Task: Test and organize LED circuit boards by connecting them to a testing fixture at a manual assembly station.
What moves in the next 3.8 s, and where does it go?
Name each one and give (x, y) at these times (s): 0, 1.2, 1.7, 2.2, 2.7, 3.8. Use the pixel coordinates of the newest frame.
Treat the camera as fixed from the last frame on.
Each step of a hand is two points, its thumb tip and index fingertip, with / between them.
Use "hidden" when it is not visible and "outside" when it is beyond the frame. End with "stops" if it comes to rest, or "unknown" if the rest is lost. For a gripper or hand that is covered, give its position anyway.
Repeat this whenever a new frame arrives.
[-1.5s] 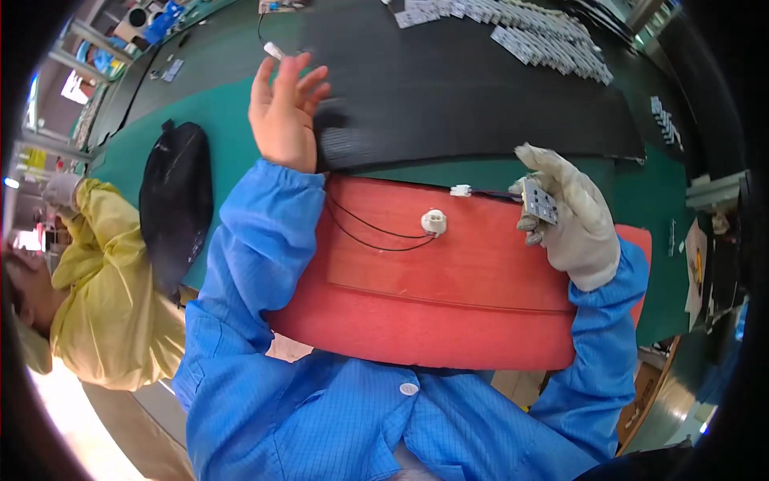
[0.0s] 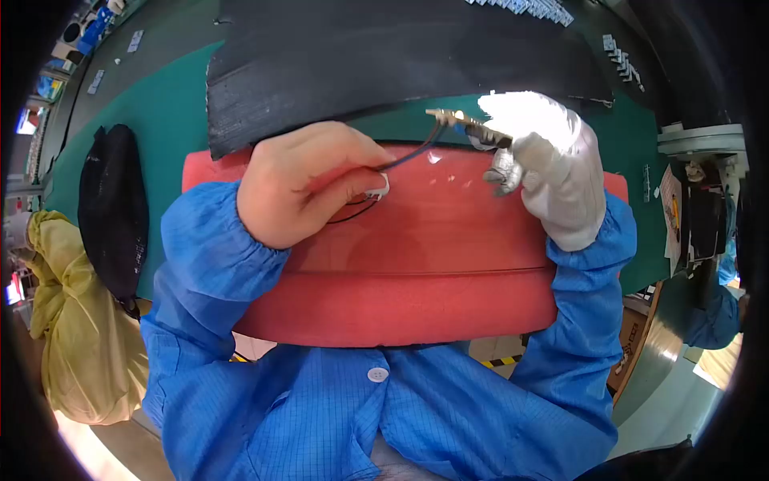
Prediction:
LED circuit board with wire lead: (471, 126) (446, 134) outside stops
bunch of LED circuit boards: (621, 60) (621, 60) (612, 48) (603, 38) (647, 98) (555, 161)
left hand: (368, 183)/(381, 160) (380, 196)/(373, 179) (190, 52)/(212, 44) (252, 83)/(275, 71) (328, 81)/(332, 31) (389, 171)/(402, 112)
right hand: (508, 141)/(492, 114) (520, 97)/(489, 134) (615, 44)/(627, 51) (599, 35)/(612, 42) (678, 49)/(586, 30) (565, 68)/(480, 110)

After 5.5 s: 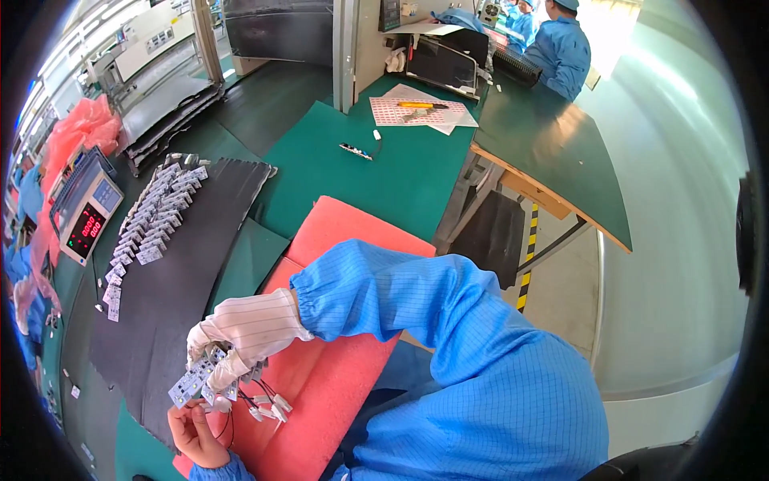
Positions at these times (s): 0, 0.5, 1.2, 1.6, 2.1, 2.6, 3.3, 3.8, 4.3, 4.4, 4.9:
bunch of LED circuit boards: (214, 375) (217, 381) (226, 358) (238, 345) (236, 341) (234, 345) (242, 333) (231, 328) (219, 353) (224, 364) (225, 363)
left hand: (194, 407)/(193, 406) (200, 411)/(202, 410) (212, 412)/(201, 401) (221, 404)/(209, 398) (227, 403)/(211, 396) (226, 409)/(212, 398) (225, 406)/(210, 396) (128, 402)/(123, 395) (219, 394)/(211, 382) (207, 398)/(204, 388) (213, 405)/(205, 400)
right hand: (226, 390)/(204, 362) (231, 391)/(208, 372) (241, 380)/(210, 365) (213, 336)/(227, 338) (218, 307)/(239, 323) (228, 304)/(229, 315) (237, 299)/(222, 305) (197, 294)/(198, 316) (185, 326)/(191, 336) (191, 335)/(206, 350) (205, 361)/(217, 348)

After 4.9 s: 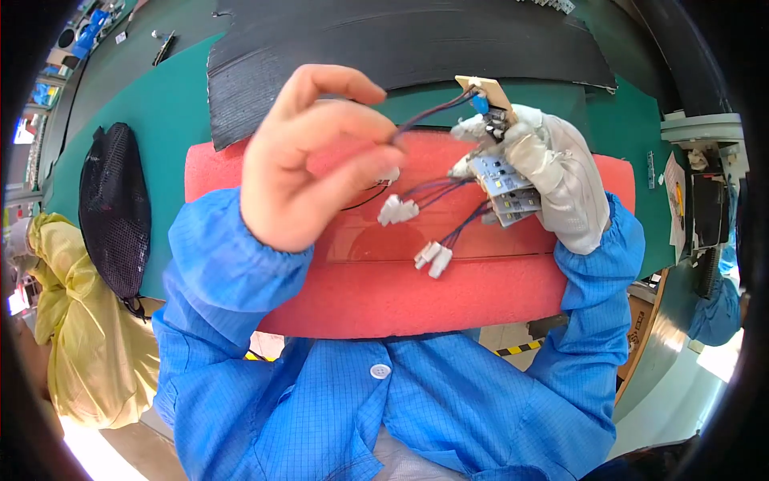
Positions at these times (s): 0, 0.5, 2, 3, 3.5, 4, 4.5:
bunch of LED circuit boards: (502, 162) (519, 163) (526, 158) (511, 142) (502, 162) (532, 168) (517, 159)
left hand: (391, 164)/(391, 147) (388, 157)/(382, 144) (384, 169)/(385, 145) (420, 156)/(425, 136) (398, 150)/(384, 139) (394, 165)/(375, 152) (385, 153)/(384, 143)
right hand: (509, 136)/(472, 124) (513, 185)/(515, 117) (542, 92)/(496, 143) (550, 86)/(470, 77) (511, 153)/(477, 138) (543, 155)/(523, 145) (522, 98)/(513, 161)

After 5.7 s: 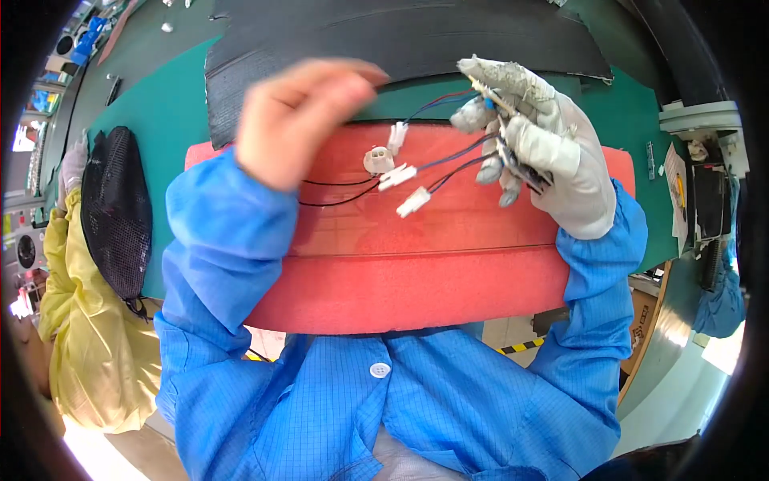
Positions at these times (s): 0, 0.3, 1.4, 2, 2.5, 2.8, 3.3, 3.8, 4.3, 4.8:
bunch of LED circuit boards: (511, 138) (512, 136) (519, 149) (526, 127) (528, 144) (494, 148) (490, 133) (494, 107) (502, 119) (486, 124)
left hand: (345, 84)/(351, 73) (402, 153)/(394, 136) (383, 147)/(381, 134) (389, 157)/(379, 137) (345, 81)/(350, 64) (408, 154)/(418, 136) (393, 139)/(395, 131) (410, 157)/(372, 135) (395, 159)/(368, 145) (385, 157)/(375, 140)
right hand: (524, 115)/(475, 65) (509, 117)/(472, 89) (516, 132)/(500, 109) (545, 76)/(506, 138) (536, 97)/(480, 68) (495, 214)/(434, 70) (489, 90)/(453, 94) (509, 144)/(489, 91) (532, 99)/(492, 104) (517, 97)/(488, 104)

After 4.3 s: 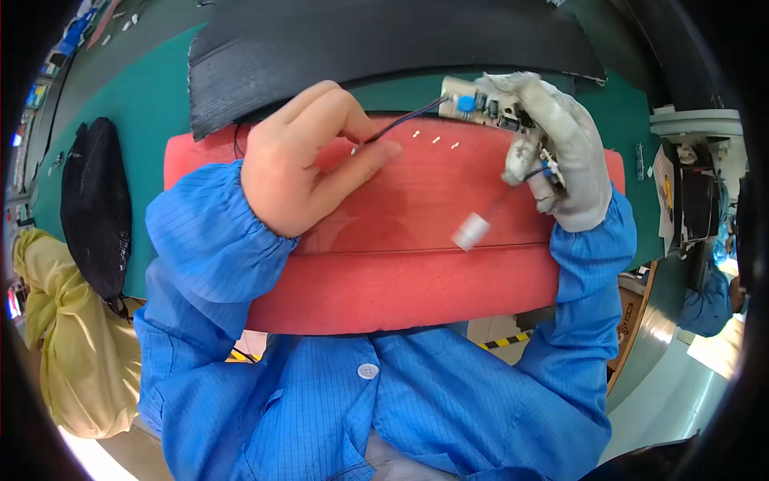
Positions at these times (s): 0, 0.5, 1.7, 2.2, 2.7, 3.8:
bunch of LED circuit boards: (499, 114) (481, 118) (451, 120) (473, 125) (473, 89) (471, 95)
left hand: (385, 151)/(358, 136) (375, 149)/(366, 131) (375, 160)/(374, 139) (369, 151)/(366, 135) (373, 154)/(385, 122) (360, 155)/(367, 131)
right hand: (530, 95)/(487, 99) (514, 92)/(481, 99) (442, 136)/(440, 78) (502, 137)/(486, 115) (519, 113)/(507, 115) (522, 84)/(501, 128)

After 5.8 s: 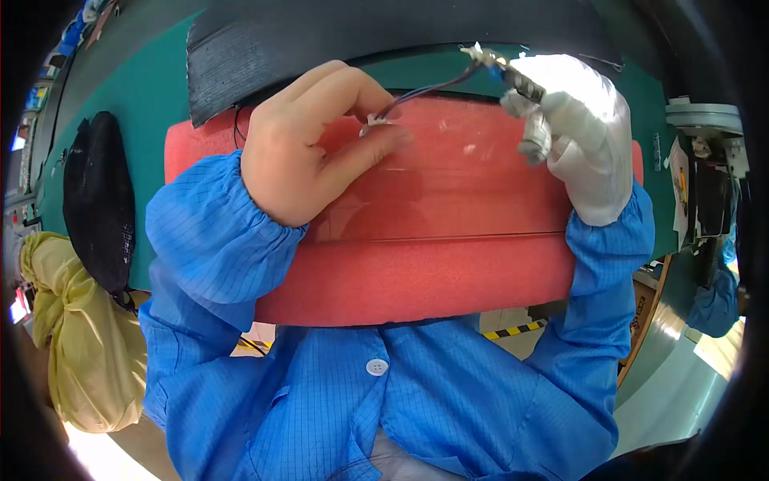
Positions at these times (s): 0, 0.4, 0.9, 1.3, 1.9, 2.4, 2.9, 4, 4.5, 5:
bunch of LED circuit boards: (507, 75) (490, 106) (496, 84) (494, 111) hidden hidden hidden hidden hidden hidden
bunch of LED circuit boards: hidden hidden hidden outside outside outside outside outside (445, 46) (462, 60)
left hand: (392, 135)/(381, 113) (376, 131)/(379, 109) (366, 109)/(372, 92) (388, 131)/(378, 120) outside outside outside outside (366, 92)/(381, 81) (376, 115)/(384, 89)
right hand: (542, 102)/(527, 72) (525, 78)/(499, 90) (540, 77)/(507, 86) (589, 103)/(495, 84) outside outside outside outside outside/(420, 11) (514, 0)/(433, 36)

